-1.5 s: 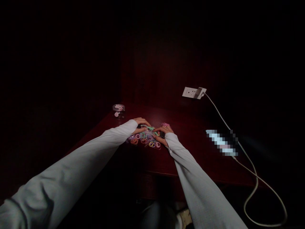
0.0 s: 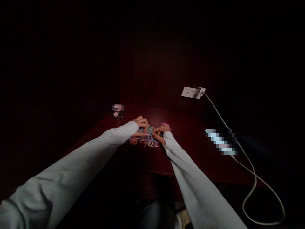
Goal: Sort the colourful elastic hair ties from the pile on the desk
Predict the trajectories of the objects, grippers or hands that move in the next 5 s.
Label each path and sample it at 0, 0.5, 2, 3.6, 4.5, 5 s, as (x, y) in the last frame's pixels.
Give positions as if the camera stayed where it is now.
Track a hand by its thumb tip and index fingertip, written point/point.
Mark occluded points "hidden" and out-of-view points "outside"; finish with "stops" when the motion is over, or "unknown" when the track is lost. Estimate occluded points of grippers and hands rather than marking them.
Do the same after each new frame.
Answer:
left hand: (150, 138)/(143, 134) (149, 132)/(146, 133) (142, 145)/(131, 126) (151, 150)/(157, 145) (149, 141)/(149, 135) (144, 134)/(145, 133)
right hand: (150, 132)/(151, 134) (150, 132)/(151, 133) (156, 141)/(167, 133) (162, 138)/(161, 143) (160, 145)/(156, 141) (156, 145)/(154, 141)

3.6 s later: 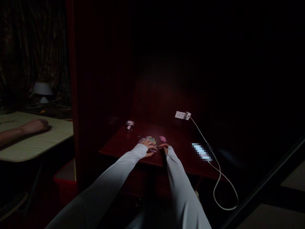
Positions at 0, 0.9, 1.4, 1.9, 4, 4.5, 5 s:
left hand: (151, 152)/(155, 149) (150, 147)/(150, 143) (147, 141)/(148, 141) (148, 142)/(148, 141) (147, 130)/(144, 132) unknown
right hand: (159, 143)/(158, 147) (157, 150)/(155, 147) (155, 149)/(153, 147) (158, 148)/(155, 148) (159, 137)/(157, 138) (158, 139)/(156, 139) (152, 140)/(150, 142)

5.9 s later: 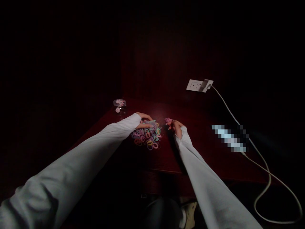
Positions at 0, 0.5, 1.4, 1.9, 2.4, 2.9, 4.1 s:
pink hair tie: hidden hidden (158, 129) (158, 129) (157, 127) (156, 126) (158, 123)
left hand: (152, 126)/(152, 123) (151, 121)/(150, 120) (151, 122)/(150, 119) (151, 120)/(152, 122) stops
right hand: (172, 118)/(166, 125) (160, 125)/(158, 125) (155, 130)/(155, 130) (155, 127)/(156, 130) (155, 126)/(155, 128) (155, 127)/(155, 127) (160, 123)/(158, 125)

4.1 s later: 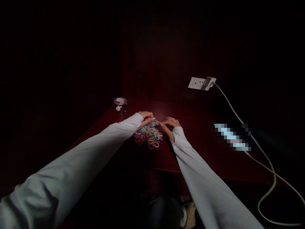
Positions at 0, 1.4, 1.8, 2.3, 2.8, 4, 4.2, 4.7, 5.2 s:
pink hair tie: (158, 122) (157, 123) (157, 123) (158, 123) (157, 126) (178, 119) (183, 120) hidden hidden
left hand: (154, 118)/(150, 122) (156, 122)/(151, 124) (155, 120)/(151, 124) (157, 125)/(153, 127) (156, 120)/(149, 126) (152, 121)/(150, 119) (153, 127)/(151, 119) (152, 135)/(153, 124) (151, 127)/(152, 122)
right hand: (160, 122)/(159, 124) (154, 124)/(154, 127) (156, 123)/(155, 126) (158, 121)/(156, 124) (153, 124)/(153, 128) (178, 116)/(178, 121) (187, 116)/(182, 120) (175, 116)/(173, 122) (169, 120)/(168, 123)

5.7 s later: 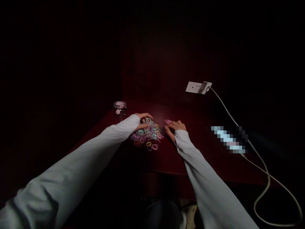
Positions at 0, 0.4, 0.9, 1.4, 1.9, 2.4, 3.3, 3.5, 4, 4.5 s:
left hand: (150, 125)/(152, 120) (147, 123)/(150, 119) (148, 133)/(151, 124) (148, 128)/(148, 125) (149, 124)/(149, 123) (148, 124)/(147, 122) (146, 125)/(147, 123) (145, 125)/(147, 123) (149, 128)/(150, 123) (153, 131)/(150, 130)
right hand: (164, 126)/(163, 129) (163, 127)/(161, 129) (164, 127)/(161, 129) (158, 134)/(158, 130) (151, 138)/(150, 126) (152, 134)/(151, 129) (152, 136)/(147, 128) (152, 136)/(147, 133) (151, 134)/(151, 133) (153, 131)/(152, 130)

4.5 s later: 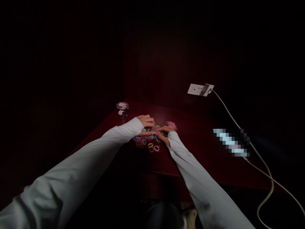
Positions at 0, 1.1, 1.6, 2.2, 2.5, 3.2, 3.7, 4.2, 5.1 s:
pink hair tie: (156, 132) (157, 128) (170, 123) (182, 122) (179, 123) (172, 125) hidden hidden hidden
left hand: (155, 133)/(151, 132) (153, 126)/(152, 128) (151, 127)/(151, 123) (145, 132)/(143, 123) (145, 133)/(144, 125) (145, 128)/(146, 127) (146, 123)/(147, 122) (146, 125)/(146, 124) (148, 123)/(150, 124)
right hand: (154, 132)/(153, 132) (155, 128)/(156, 130) (169, 122)/(169, 125) (185, 118)/(181, 123) (184, 120)/(178, 123) (173, 122)/(171, 127) (167, 126)/(166, 128) stops

